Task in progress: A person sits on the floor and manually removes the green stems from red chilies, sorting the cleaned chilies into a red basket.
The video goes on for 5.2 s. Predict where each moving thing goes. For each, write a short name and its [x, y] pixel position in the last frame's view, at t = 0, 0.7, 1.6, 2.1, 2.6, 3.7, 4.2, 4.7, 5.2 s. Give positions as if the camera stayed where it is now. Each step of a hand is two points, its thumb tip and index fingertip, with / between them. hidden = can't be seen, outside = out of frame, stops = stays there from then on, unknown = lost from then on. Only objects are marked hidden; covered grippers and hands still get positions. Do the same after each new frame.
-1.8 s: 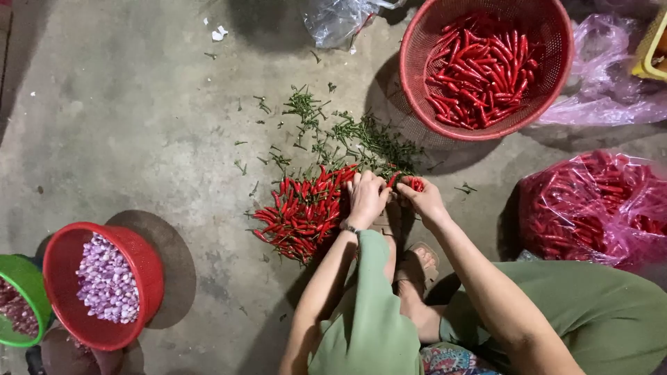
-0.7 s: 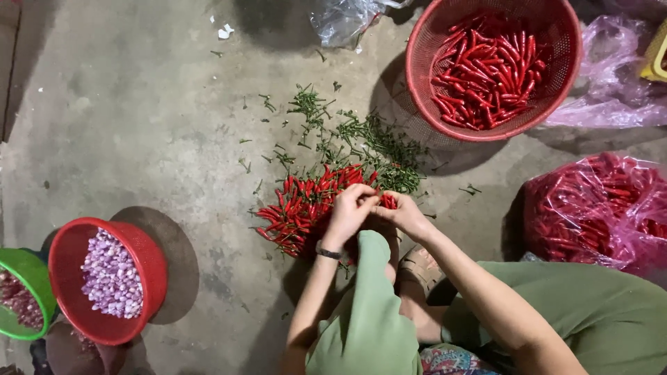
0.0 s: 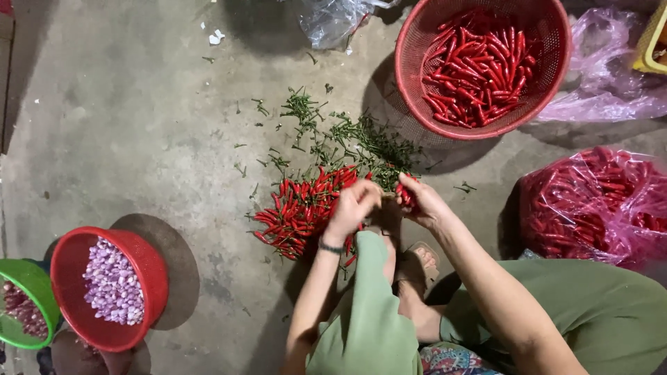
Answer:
handful of red chilies: [405, 194] [401, 193] [391, 197] [401, 200] [392, 193] [410, 197] [393, 197] [403, 199] [391, 203]
pile of red chilies with stems: [302, 213] [302, 213] [302, 213] [302, 213] [302, 213] [294, 205] [296, 197] stops
left hand: [378, 194]/[380, 202] [385, 197]/[382, 192] [353, 198]/[352, 200] [355, 184]/[351, 182] [368, 202]/[367, 197] [318, 160]/[309, 143] [359, 194]/[358, 194] [357, 188]/[352, 180] [350, 185]/[348, 182]
right hand: [400, 175]/[400, 188] [390, 184]/[393, 188] [373, 203]/[376, 198] [391, 182]/[395, 195] [378, 192]/[377, 186] [402, 183]/[403, 186] [376, 203]/[381, 191] [388, 193]/[389, 192] [374, 205]/[374, 199]

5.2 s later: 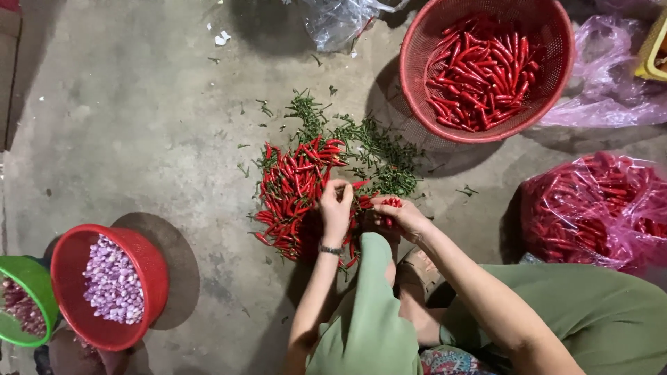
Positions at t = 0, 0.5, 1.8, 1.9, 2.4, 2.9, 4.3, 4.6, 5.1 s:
handful of red chilies: [391, 206] [399, 196] [397, 204] [396, 200] [398, 202] [400, 205] [406, 214] [416, 185] hidden
left hand: [350, 188]/[348, 185] [365, 206]/[369, 198] [364, 191]/[362, 184] [368, 196]/[364, 189] [378, 207]/[379, 202] [384, 213]/[383, 209] [387, 226]/[386, 226] [329, 186]/[348, 183] [360, 192]/[361, 187]
right hand: [374, 208]/[373, 202] [384, 189]/[385, 187] [382, 202]/[384, 201] [378, 202]/[381, 198] [384, 193]/[387, 190] [390, 189]/[392, 194] [396, 204]/[395, 204] [409, 154]/[410, 170] [445, 152]/[450, 148]

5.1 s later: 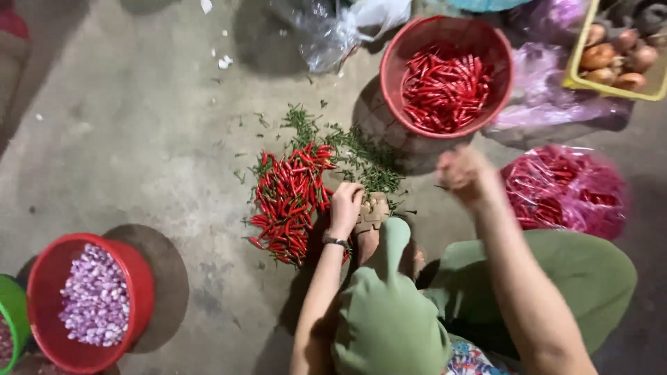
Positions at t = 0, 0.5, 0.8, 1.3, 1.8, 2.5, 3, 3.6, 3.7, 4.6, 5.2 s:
handful of red chilies: hidden [349, 140] [336, 167] [324, 231] [340, 235] [360, 249] [372, 259] [400, 247] [394, 240] [387, 230] [403, 219]
left hand: [361, 193]/[362, 189] [331, 163]/[332, 155] [310, 197]/[321, 199] [327, 247]/[339, 240] [350, 233]/[348, 232] [332, 238]/[330, 238] [335, 233]/[336, 235] [331, 222]/[348, 219] [354, 221]/[349, 225] [363, 219]/[367, 217] [387, 226]/[388, 226]
right hand: [452, 160]/[457, 156] [351, 140]/[337, 133] [336, 164]/[325, 159] [319, 212]/[319, 230] [332, 224]/[327, 226] outside [359, 261]/[362, 245] [412, 219]/[399, 236] [406, 217]/[395, 230] [381, 230]/[381, 230] [399, 210]/[397, 215]

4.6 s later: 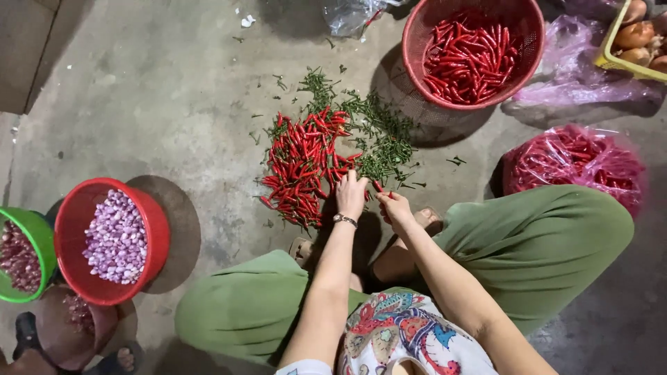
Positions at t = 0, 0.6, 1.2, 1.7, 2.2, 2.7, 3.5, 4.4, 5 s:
handful of red chilies: [384, 195] [397, 175] [404, 187] [399, 181] [391, 192] [381, 182] [379, 188] [394, 175] [380, 181]
left hand: [362, 184]/[365, 182] [383, 181]/[383, 182] [368, 197]/[374, 188] [380, 195]/[381, 195] [357, 173]/[355, 173] [364, 184]/[359, 180] [381, 196]/[381, 202] [349, 179]/[356, 183] [365, 192]/[368, 194]
right hand: [378, 194]/[378, 196] [394, 167]/[392, 173] [410, 167]/[404, 171] [391, 175]/[392, 179] [395, 174]/[391, 178] [366, 183]/[373, 179] [374, 169]/[373, 184] [389, 164]/[384, 176] [374, 176]/[377, 182]

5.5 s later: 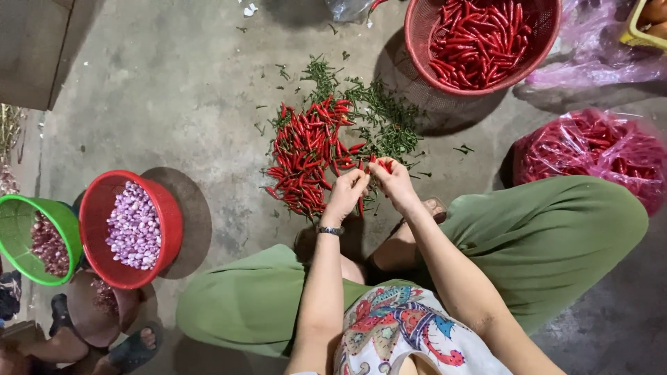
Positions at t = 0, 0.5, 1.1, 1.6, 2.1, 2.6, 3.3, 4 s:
handful of red chilies: [381, 167] [384, 185] [390, 177] [391, 179] [392, 174] [393, 170] [387, 177] [392, 176]
left hand: [366, 177]/[369, 184] [364, 192]/[355, 189] [372, 176]/[367, 171] [352, 153]/[357, 154] [359, 187]/[355, 182] [371, 171]/[367, 166] [359, 191]/[357, 192] [360, 169]/[360, 165]
right hand: [371, 163]/[375, 168] [381, 166]/[383, 169] [380, 164]/[381, 170] [389, 156]/[386, 163] [377, 171]/[380, 173] [380, 161]/[381, 165] [388, 154]/[389, 162] [381, 168]/[383, 176]

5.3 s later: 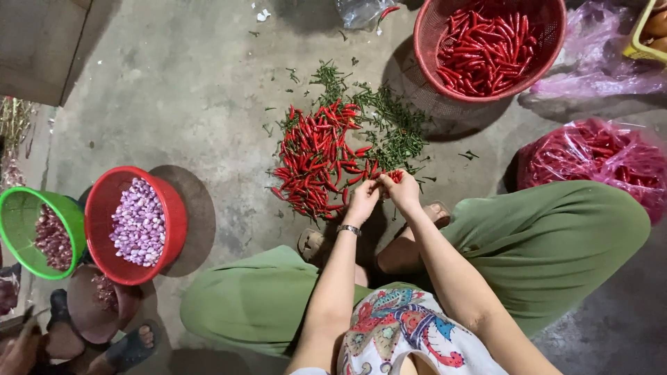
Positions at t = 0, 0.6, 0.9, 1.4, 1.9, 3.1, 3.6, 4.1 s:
handful of red chilies: [394, 178] [396, 192] [398, 184] [389, 181] [414, 167] [418, 173] [409, 183] [384, 195]
left hand: [380, 189]/[380, 186] [377, 168]/[382, 173] [352, 191]/[348, 189] [371, 188]/[371, 187] [383, 193]/[390, 180] [404, 229]/[400, 214] [389, 203]/[389, 199] [367, 199]/[367, 197]
right hand: [382, 176]/[385, 177] [396, 171]/[390, 184] [385, 179]/[390, 183] [379, 172]/[383, 179] [412, 147]/[411, 153] [405, 169]/[408, 164] [401, 190]/[404, 187] [371, 190]/[374, 194]

